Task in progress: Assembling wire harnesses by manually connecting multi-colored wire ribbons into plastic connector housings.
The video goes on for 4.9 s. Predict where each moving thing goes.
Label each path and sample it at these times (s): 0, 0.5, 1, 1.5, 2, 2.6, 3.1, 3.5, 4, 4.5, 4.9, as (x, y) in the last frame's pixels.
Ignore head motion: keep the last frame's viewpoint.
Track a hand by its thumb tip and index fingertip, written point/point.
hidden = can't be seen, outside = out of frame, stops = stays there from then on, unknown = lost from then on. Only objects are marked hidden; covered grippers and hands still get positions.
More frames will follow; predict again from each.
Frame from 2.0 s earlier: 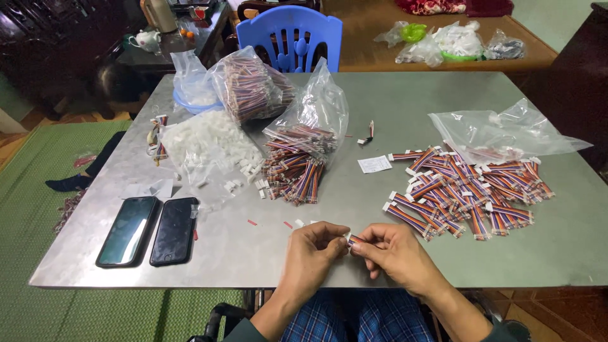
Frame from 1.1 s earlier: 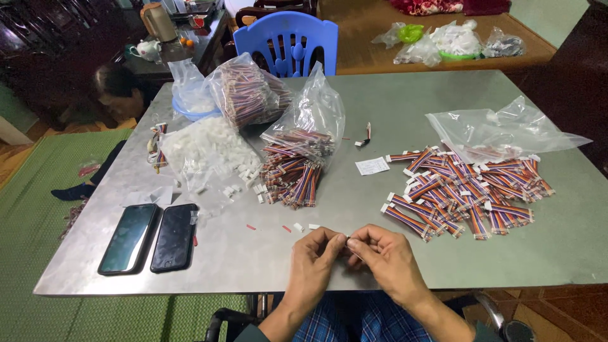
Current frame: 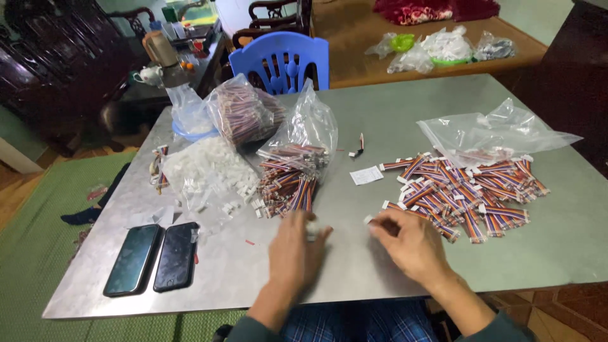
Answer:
multi-colored wire ribbon: hidden (280, 186) (340, 237) (352, 254) (348, 286) (339, 256) (352, 246) (349, 248) stops
small white connector housing: (310, 237) (310, 237) (310, 237) (310, 237) (310, 237) (310, 237) (323, 243) (334, 248) stops
left hand: (329, 231)/(314, 219) (288, 207)/(285, 205) (340, 258)/(323, 247) (355, 274)/(337, 257) (341, 260)/(338, 264) (336, 249)/(335, 254) (315, 239)/(312, 237) (339, 250)/(338, 246) (332, 243)/(340, 237) stops
right hand: (371, 228)/(374, 228) (379, 230)/(381, 218) (336, 256)/(335, 258) (346, 249)/(352, 257) (334, 274)/(348, 283) (337, 255)/(338, 263) (349, 247)/(351, 254) (348, 250)/(343, 251) (345, 252)/(342, 257) stops

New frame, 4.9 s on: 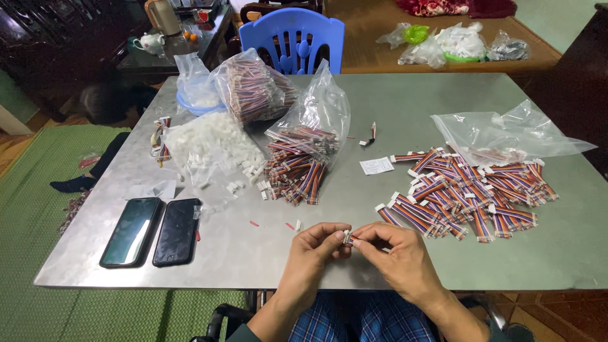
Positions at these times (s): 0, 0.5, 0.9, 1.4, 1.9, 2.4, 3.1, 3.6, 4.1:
small white connector housing: (347, 236) (350, 242) (352, 247) (350, 245) (349, 244) (350, 245) (346, 240) (347, 236) (348, 233)
left hand: (344, 233)/(351, 229) (346, 240)/(353, 233) (350, 247)/(355, 236) (349, 246)/(353, 238) (349, 245)/(353, 236) (349, 244)/(355, 237) (344, 234)/(346, 248) (347, 237)/(346, 249) (345, 233)/(348, 244)
right hand: (356, 242)/(353, 246) (356, 244)/(361, 257) (357, 249)/(364, 256) (357, 247)/(358, 254) (354, 249)/(362, 255) (355, 246)/(357, 256) (351, 244)/(351, 248) stops

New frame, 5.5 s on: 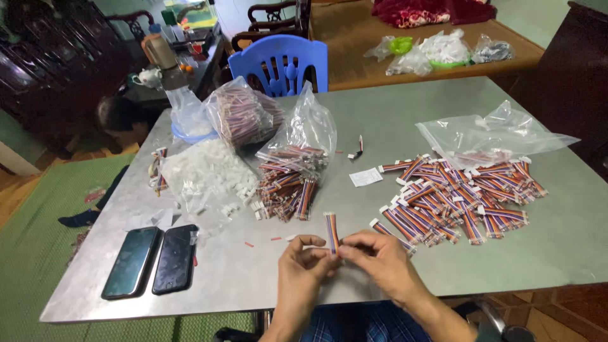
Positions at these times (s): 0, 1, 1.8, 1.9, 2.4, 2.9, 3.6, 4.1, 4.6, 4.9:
multi-colored wire ribbon: (332, 234) (349, 275) (341, 257) (351, 260) (348, 252) (341, 256) (345, 256) (346, 258) (348, 263) (349, 263)
small white connector housing: (291, 237) (291, 237) (291, 237) (294, 238) (311, 243) (328, 249) (333, 252) (335, 256) (339, 260) (341, 260)
left hand: (338, 255)/(322, 246) (338, 254)/(340, 251) (334, 251)/(335, 258) (333, 252)/(323, 237) (330, 250)/(329, 254) (329, 247)/(332, 244) (332, 250)/(336, 247) (335, 253)/(339, 249) (338, 258)/(342, 254) (338, 260)/(342, 253)
right hand: (341, 250)/(337, 246) (338, 265)/(355, 277) (337, 259)/(339, 268) (342, 255)/(341, 259) (344, 254)/(346, 260) (342, 257)/(337, 262) (344, 258)/(339, 265) (345, 258)/(349, 270) (350, 264)/(356, 274) (351, 263)/(357, 273)

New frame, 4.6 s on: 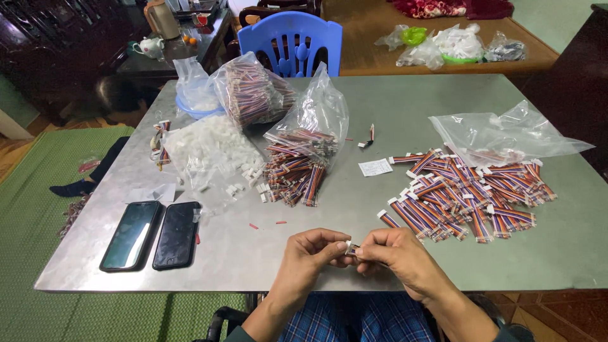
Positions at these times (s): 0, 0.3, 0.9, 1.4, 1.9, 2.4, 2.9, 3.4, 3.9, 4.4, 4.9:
multi-colored wire ribbon: (355, 250) (356, 250) (354, 250) (353, 250) (352, 244) (351, 244) (350, 240) (352, 241) (392, 220) stops
multi-colored wire ribbon: hidden hidden hidden hidden hidden hidden hidden hidden hidden (293, 194) (348, 230)
small white connector housing: (349, 247) (350, 246) (347, 244) (348, 246) (347, 237) (347, 240) (345, 235) (347, 235) (375, 212) (382, 206) (378, 206)
left hand: (346, 245)/(350, 241) (346, 247)/(349, 240) (345, 245)/(348, 241) (345, 246)/(349, 242) (344, 235)/(349, 246) (344, 235)/(346, 251) (341, 232)/(343, 249) (344, 234)/(346, 249) (324, 202)/(303, 192) (302, 205)/(301, 196) (348, 255)/(326, 241)
right hand: (356, 251)/(362, 261) (357, 251)/(364, 261) (352, 249)/(358, 259) (350, 252)/(352, 259) (349, 250)/(355, 256) (349, 244)/(349, 252) (350, 242)/(349, 248) (345, 246)/(349, 254) (379, 228)/(385, 213) (378, 223)/(380, 218) (343, 250)/(346, 256)

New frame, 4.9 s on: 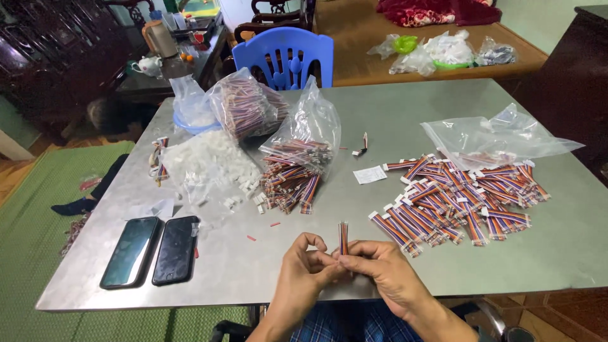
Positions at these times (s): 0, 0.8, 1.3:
multi-colored wire ribbon: (343, 240) (355, 287) (346, 249)
left hand: (344, 266)/(322, 252) (346, 260)/(340, 266) (316, 234)/(304, 221)
right hand: (339, 261)/(342, 267) (342, 273)/(348, 280) (345, 251)/(343, 255)

